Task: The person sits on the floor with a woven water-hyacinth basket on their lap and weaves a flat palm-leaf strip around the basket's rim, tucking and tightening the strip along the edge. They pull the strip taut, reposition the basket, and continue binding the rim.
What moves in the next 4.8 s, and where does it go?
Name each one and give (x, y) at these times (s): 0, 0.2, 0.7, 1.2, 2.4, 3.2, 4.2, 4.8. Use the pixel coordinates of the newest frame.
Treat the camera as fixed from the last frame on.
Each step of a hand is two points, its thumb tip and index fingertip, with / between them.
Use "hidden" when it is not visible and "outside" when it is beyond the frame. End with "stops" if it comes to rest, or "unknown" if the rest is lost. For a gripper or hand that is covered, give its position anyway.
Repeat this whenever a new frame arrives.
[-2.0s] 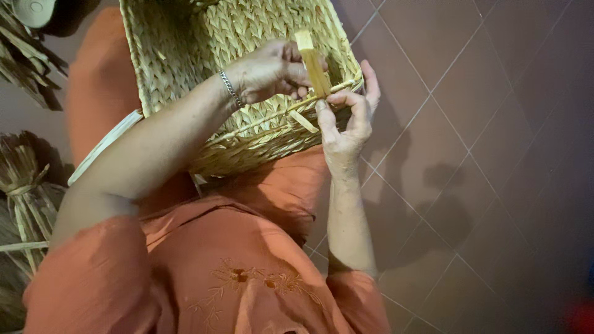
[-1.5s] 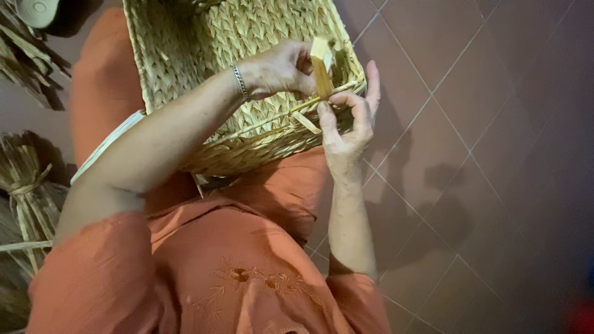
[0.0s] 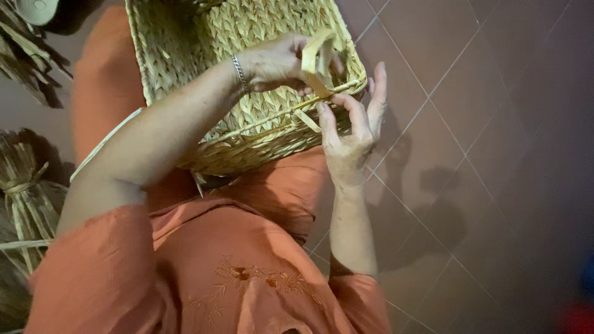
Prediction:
flat pale palm-leaf strip: (313, 51) (296, 58) (301, 65) (299, 65) (321, 91) (314, 151) (278, 154) (297, 56)
left hand: (319, 86)/(331, 70) (307, 89)/(320, 77) (310, 99)/(320, 85) (310, 94)/(321, 84) (317, 94)/(322, 88) (312, 110)/(313, 95) (312, 101)/(305, 103) (285, 17)/(281, 27)
right hand: (320, 104)/(333, 99) (317, 107)/(330, 102) (315, 109)/(329, 104) (321, 108)/(331, 105) (336, 155)/(342, 156) (314, 139)/(312, 144) (316, 151)/(317, 153) (318, 103)/(363, 77)

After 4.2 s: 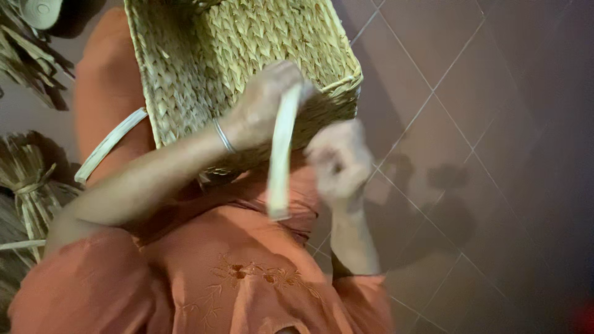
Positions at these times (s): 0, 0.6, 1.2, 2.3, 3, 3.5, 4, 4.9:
flat pale palm-leaf strip: (281, 148) (298, 47) (286, 51) (318, 47) (314, 102) (302, 151) (304, 141) (273, 62)
left hand: (314, 93)/(307, 95) (284, 8)/(281, 19) (262, 34)/(263, 10) (312, 95)/(316, 65) (322, 85)/(314, 92) (303, 106)/(310, 100) (302, 116)/(305, 97) (304, 88)/(303, 92)
right hand: (319, 142)/(320, 144) (320, 95)/(365, 67) (306, 107)/(369, 68) (310, 104)/(350, 87) (317, 150)/(323, 150) (300, 195)/(305, 191) (298, 149)/(295, 157) (315, 132)/(311, 129)

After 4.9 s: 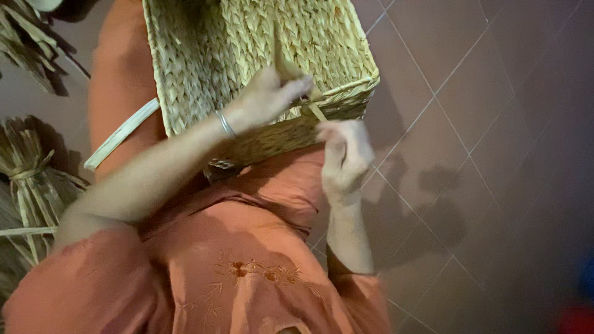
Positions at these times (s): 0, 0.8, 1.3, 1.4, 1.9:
flat pale palm-leaf strip: (281, 60) (271, 48) (281, 62) (280, 59) (287, 54)
left hand: (312, 88)/(310, 92) (286, 53)/(287, 56) (278, 45)/(262, 6) (276, 48)/(275, 18) (282, 42)/(283, 55)
right hand: (322, 134)/(318, 130) (336, 101)/(342, 105) (305, 131)/(310, 131) (305, 128)/(309, 129) (317, 110)/(329, 113)

